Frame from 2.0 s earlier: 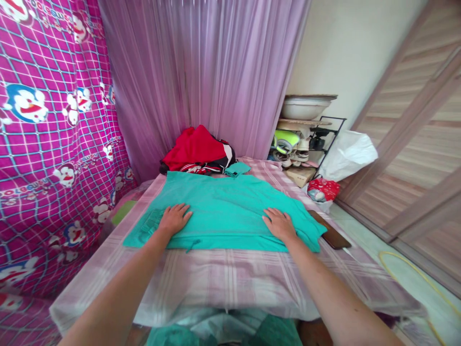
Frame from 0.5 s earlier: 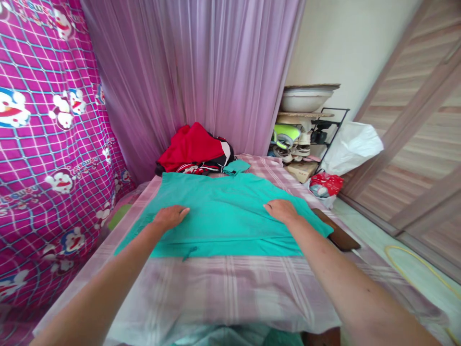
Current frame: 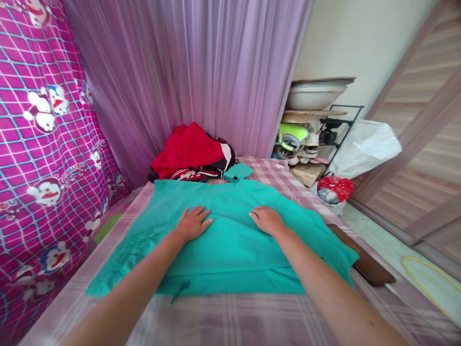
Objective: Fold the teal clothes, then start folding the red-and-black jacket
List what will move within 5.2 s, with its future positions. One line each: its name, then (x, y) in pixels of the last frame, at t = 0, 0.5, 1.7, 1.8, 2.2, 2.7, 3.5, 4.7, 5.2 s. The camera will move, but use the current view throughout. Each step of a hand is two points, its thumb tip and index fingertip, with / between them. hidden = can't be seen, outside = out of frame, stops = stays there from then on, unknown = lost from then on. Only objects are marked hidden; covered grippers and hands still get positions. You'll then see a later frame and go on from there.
teal jacket: (226, 240) (226, 240) (217, 230) (217, 230) (215, 243) (213, 244) (223, 237) (225, 246) (225, 246)
left hand: (211, 219)/(209, 211) (206, 208)/(206, 213) unknown
right hand: (250, 213)/(250, 213) (255, 204)/(254, 210) (259, 187)/(258, 188) (260, 187)/(259, 188) (274, 208)/(275, 213) (264, 190)/(257, 181) (249, 161)/(240, 168) (277, 217)/(267, 212) (289, 225)/(282, 230)

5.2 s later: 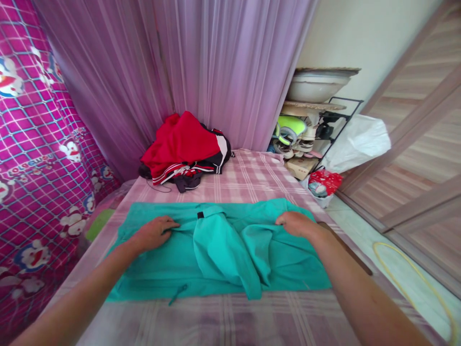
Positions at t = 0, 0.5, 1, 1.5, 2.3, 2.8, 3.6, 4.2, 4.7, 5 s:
teal jacket: (222, 248) (217, 251) (218, 226) (217, 226) (218, 227) (219, 227) (217, 232) (216, 232) (217, 233) (214, 231)
left hand: (171, 231)/(180, 228) (161, 210)/(163, 203) (169, 193)/(168, 183) (203, 210)/(200, 205) (155, 223)/(157, 222) (161, 248)/(164, 241) (203, 215)/(204, 212) (211, 213)/(211, 203) (184, 192)/(181, 189) (178, 192)/(176, 189)
right hand: (283, 224)/(276, 229) (274, 209)/(271, 199) (267, 192)/(267, 182) (255, 208)/(250, 205) (262, 216)/(255, 210) (267, 216)/(264, 218) (232, 217)/(228, 215) (255, 196)/(261, 190) (270, 187)/(272, 187) (270, 186)/(272, 183)

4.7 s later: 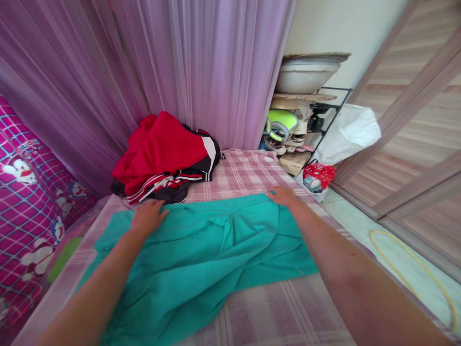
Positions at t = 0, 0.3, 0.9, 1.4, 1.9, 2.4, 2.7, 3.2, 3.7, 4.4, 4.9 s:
teal jacket: (212, 255) (208, 253) (210, 254) (210, 253) (210, 252) (217, 254) (216, 258) (214, 256) (213, 261) (214, 262) (215, 265)
left hand: (167, 210)/(165, 205) (161, 210)/(158, 206) (196, 227)/(204, 225) (199, 236)/(206, 227) (196, 207)/(198, 207) (209, 216)/(202, 202) (185, 220)/(173, 203) (165, 222)/(147, 210) (165, 221)/(148, 211) unknown
right hand: (267, 192)/(268, 190) (267, 190)/(268, 186) (235, 224)/(227, 225) (214, 209)/(212, 201) (222, 210)/(220, 200) (223, 211)/(221, 201) (223, 210)/(221, 202) (219, 208)/(218, 199) (187, 232)/(184, 235) (184, 230)/(186, 232) (184, 238)/(184, 239)

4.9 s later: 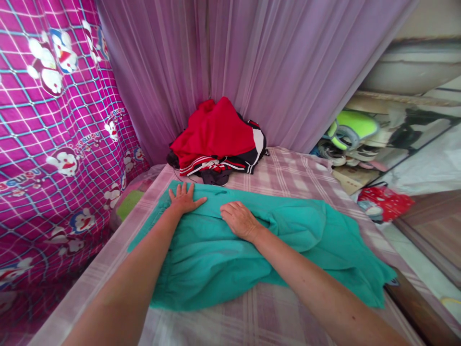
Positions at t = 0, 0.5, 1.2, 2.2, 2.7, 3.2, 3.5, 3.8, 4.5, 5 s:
teal jacket: (243, 250) (245, 246) (244, 244) (250, 241) (250, 238) (244, 234) (247, 235) (251, 237) (251, 243) (251, 243)
right hand: (222, 216)/(221, 218) (230, 193)/(228, 193) (242, 199)/(243, 192) (270, 203)/(270, 195) (296, 203)/(303, 198) (319, 203)/(320, 199) (321, 200)/(323, 192) (285, 196)/(288, 188) (284, 204)/(289, 197) (277, 198)/(281, 190)

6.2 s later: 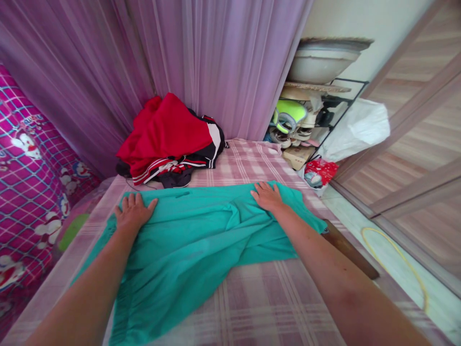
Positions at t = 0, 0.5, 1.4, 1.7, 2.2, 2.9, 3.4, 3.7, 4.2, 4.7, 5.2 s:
left hand: (154, 199)/(138, 194) (155, 199)/(138, 194) (215, 202)/(212, 193) (187, 205)/(186, 193) (155, 202)/(141, 195) (157, 203)/(143, 196) (160, 210)/(149, 201) (160, 209)/(148, 201) (158, 197)/(147, 192) (155, 196)/(142, 191) (155, 195)/(141, 191)
right hand: (251, 191)/(252, 183) (237, 190)/(238, 182) (229, 196)/(227, 188) (229, 196)/(227, 188) (230, 196)/(228, 189) (230, 196)/(228, 189) (230, 197)/(229, 189) (230, 196)/(229, 189) (230, 197)/(228, 189) (233, 194)/(232, 186) (258, 190)/(258, 183)

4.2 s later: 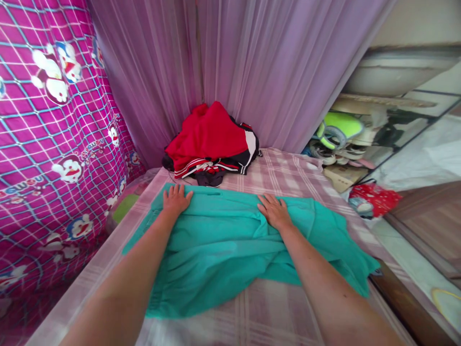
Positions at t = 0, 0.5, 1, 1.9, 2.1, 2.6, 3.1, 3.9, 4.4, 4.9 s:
teal jacket: (238, 242) (238, 242) (238, 242) (238, 239) (239, 242) (236, 228) (230, 220) (237, 234) (239, 233) (235, 232)
left hand: (193, 191)/(184, 184) (190, 190)/(179, 183) (190, 189)/(179, 183) (177, 263)/(175, 255) (176, 260)/(164, 255) (170, 169)/(163, 171) (162, 145)/(152, 148) (235, 210)/(235, 207) (207, 186)/(207, 178) (188, 174)/(183, 173)
right hand: (259, 204)/(257, 196) (263, 202)/(262, 194) (291, 204)/(291, 197) (302, 241)/(294, 236) (308, 232)/(301, 230) (296, 200)/(289, 201) (286, 194)/(283, 197) (287, 197)/(284, 199) (298, 214)/(288, 211) (299, 216)/(288, 202)

